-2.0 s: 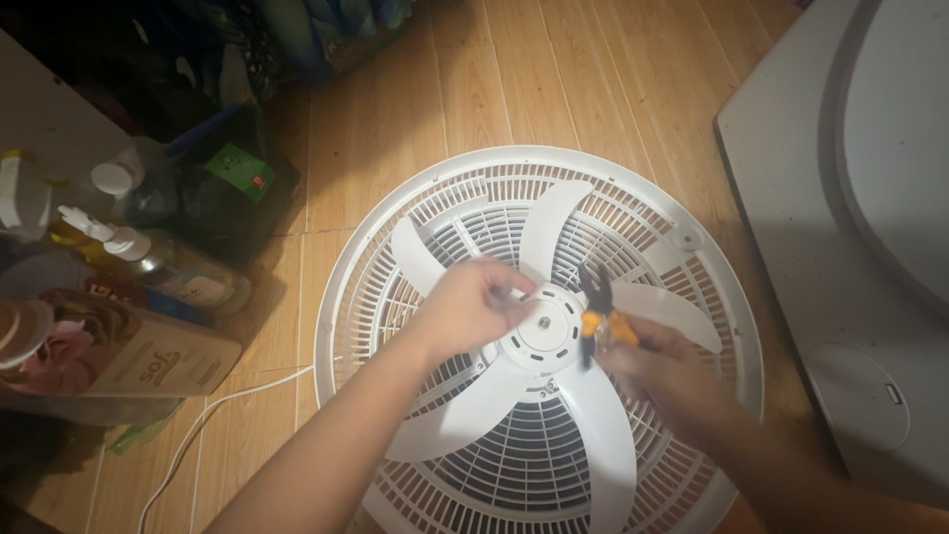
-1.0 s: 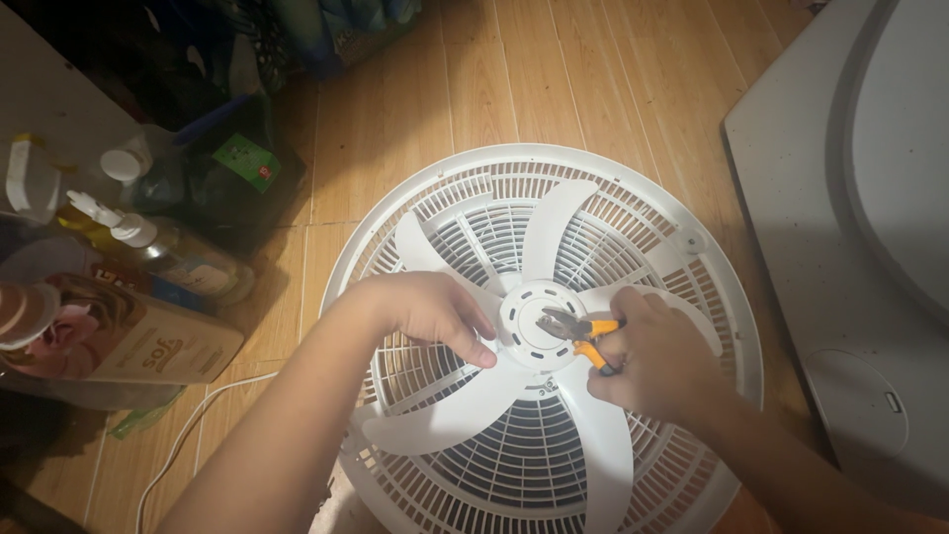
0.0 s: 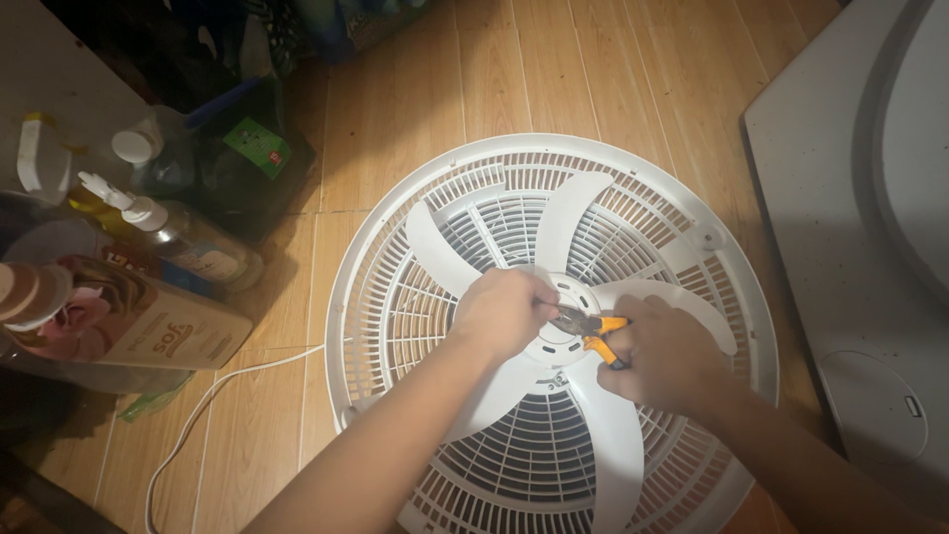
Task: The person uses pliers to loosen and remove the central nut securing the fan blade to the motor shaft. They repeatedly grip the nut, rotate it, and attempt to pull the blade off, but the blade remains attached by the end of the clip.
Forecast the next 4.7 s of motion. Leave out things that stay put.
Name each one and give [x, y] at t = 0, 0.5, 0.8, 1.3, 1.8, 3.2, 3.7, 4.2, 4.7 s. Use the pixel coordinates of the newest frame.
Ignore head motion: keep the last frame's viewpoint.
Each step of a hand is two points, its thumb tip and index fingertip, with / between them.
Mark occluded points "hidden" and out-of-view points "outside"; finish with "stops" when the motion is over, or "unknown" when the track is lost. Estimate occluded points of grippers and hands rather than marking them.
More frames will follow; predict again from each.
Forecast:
left hand: [550, 313]/[552, 302] [554, 315]/[549, 302] [554, 316]/[545, 305] [553, 319]/[550, 305] [552, 317]/[549, 302] [556, 322]/[551, 297] [553, 329]/[547, 303] [512, 371]/[505, 361] [502, 371]/[495, 350]
right hand: [607, 375]/[618, 363] [603, 377]/[613, 358] [609, 383]/[615, 361] [614, 393]/[607, 365] [604, 385]/[630, 372] [601, 382]/[620, 338] [591, 381]/[611, 351] [587, 371]/[605, 339] [584, 368]/[604, 341]

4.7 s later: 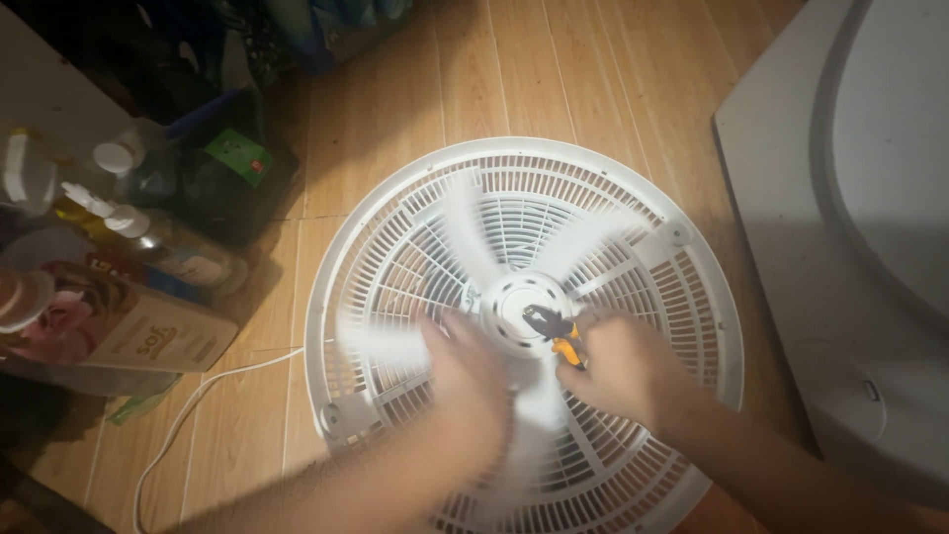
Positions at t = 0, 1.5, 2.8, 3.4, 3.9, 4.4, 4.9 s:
orange-handled pliers: [562, 331] [613, 332] [651, 318] [676, 283] [616, 323] [614, 290] [615, 294]
white five-blade fan propeller: [529, 313] [538, 323] [585, 323] [587, 317] [581, 312] [573, 307] [575, 306]
white fan body with round grille: [525, 340] [544, 339] [577, 330] [568, 336] stops
small metal nut: [531, 313] hidden hidden hidden hidden hidden [580, 306]
left hand: [483, 371]/[476, 351] [356, 316]/[364, 298] [374, 314]/[378, 304] [381, 206]/[383, 200] [556, 319]/[574, 312] [571, 301]/[574, 306] [568, 301]/[579, 301]
right hand: [562, 366]/[581, 339] [602, 349]/[588, 345] [632, 331]/[632, 315] [659, 298]/[650, 288] [592, 337]/[610, 321] [589, 303]/[596, 291] [586, 317]/[597, 294]

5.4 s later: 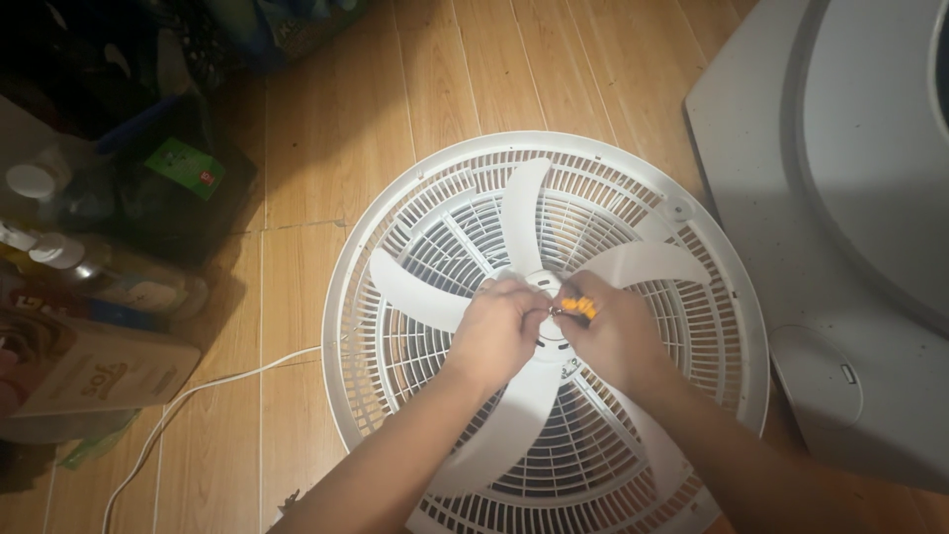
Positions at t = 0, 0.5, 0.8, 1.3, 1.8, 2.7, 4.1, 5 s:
orange-handled pliers: [580, 306] [550, 315] [553, 317] [546, 313] [563, 304] [567, 307] [558, 305] [557, 300]
left hand: [539, 313]/[549, 308] [540, 332]/[541, 290] [534, 358]/[525, 274] [514, 356]/[501, 313] [515, 353]/[495, 305] [511, 352]/[493, 303] [498, 345]/[473, 275] [531, 371]/[496, 309]
right hand: [557, 319]/[567, 293] [561, 325]/[549, 297] [562, 330]/[552, 308] [559, 324]/[548, 304] [558, 323]/[558, 302] [557, 327]/[564, 304] [557, 323]/[555, 297] [550, 323]/[550, 296]

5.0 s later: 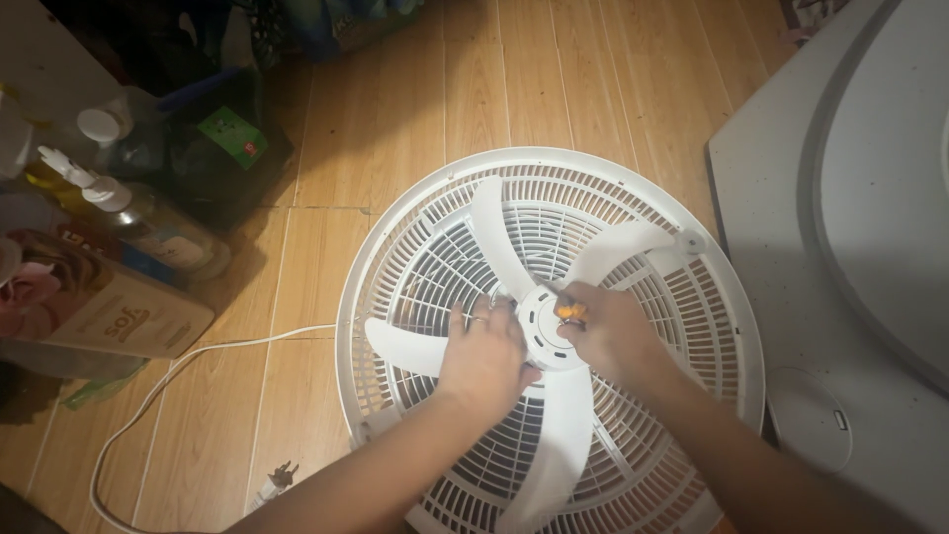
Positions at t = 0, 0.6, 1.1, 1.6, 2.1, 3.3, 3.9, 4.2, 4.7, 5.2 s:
orange-handled pliers: [571, 310] [584, 310] [578, 310] [579, 310] [573, 309] [571, 304] [571, 302] [574, 313] [595, 299] [617, 297]
left hand: [536, 375]/[510, 311] [532, 370]/[502, 330] [531, 370]/[501, 332] [533, 376]/[500, 327] [526, 417]/[509, 382] [517, 439]/[499, 389] [610, 466]/[600, 441] [556, 343]/[547, 313] [560, 333]/[558, 316] [545, 326]/[555, 307]
right hand: [562, 332]/[564, 305] [575, 330]/[576, 303] [569, 332]/[573, 298] [567, 331]/[572, 300] [565, 330]/[569, 302] [563, 324]/[569, 302] [567, 325]/[571, 306] [578, 323]/[567, 307] [579, 322]/[576, 297] [618, 336]/[621, 297]

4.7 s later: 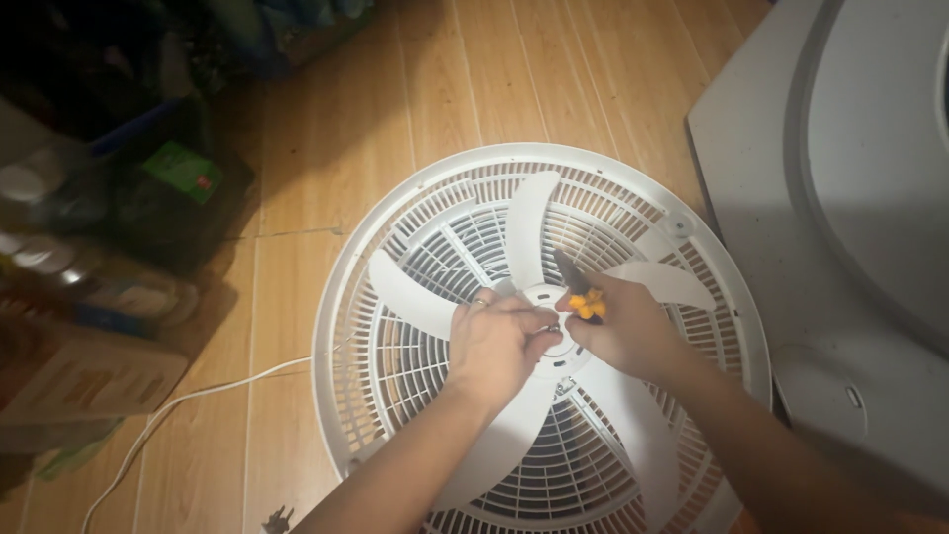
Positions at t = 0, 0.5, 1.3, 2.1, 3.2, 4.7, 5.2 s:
orange-handled pliers: [586, 300] [608, 297] [607, 346] [603, 329] [614, 329] [603, 354] [596, 343]
left hand: [554, 340]/[551, 323] [538, 335]/[546, 315] [547, 326]/[546, 313] [548, 322]/[542, 312] [543, 337]/[546, 321] [545, 341]/[544, 322] [535, 337]/[549, 323]
right hand: [573, 326]/[566, 299] [613, 337]/[612, 296] [626, 391]/[628, 361] [613, 346]/[600, 355] [630, 373]/[634, 348] [602, 380]/[606, 356] [605, 380]/[602, 352]

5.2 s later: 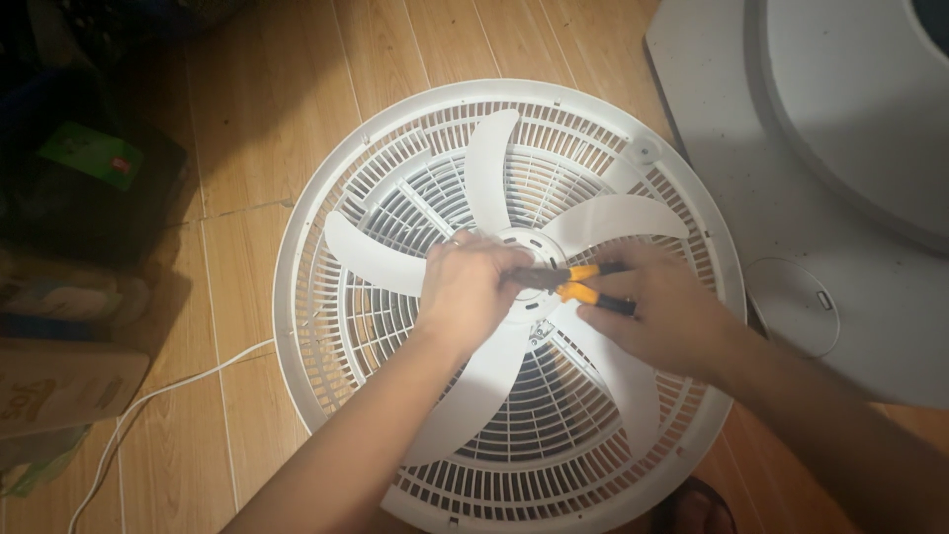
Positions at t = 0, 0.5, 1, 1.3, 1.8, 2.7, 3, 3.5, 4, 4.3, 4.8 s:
orange-handled pliers: [572, 282] [577, 268] [592, 270] [578, 262] [571, 259] [563, 254] [552, 253] [541, 259] stops
left hand: [511, 284]/[524, 268] [521, 280]/[519, 264] [522, 286]/[520, 262] [513, 271]/[523, 260] [510, 272]/[509, 244] [510, 269]/[512, 240] [508, 268]/[511, 240] [503, 266]/[510, 240] [520, 265]/[512, 245] stops
right hand: [585, 316]/[580, 290] [570, 333]/[591, 309] [624, 327]/[630, 309] [611, 308]/[612, 297] [605, 293]/[612, 282] [605, 284]/[606, 271] [593, 280]/[589, 257] [578, 275]/[548, 225] [602, 274]/[560, 228] stops

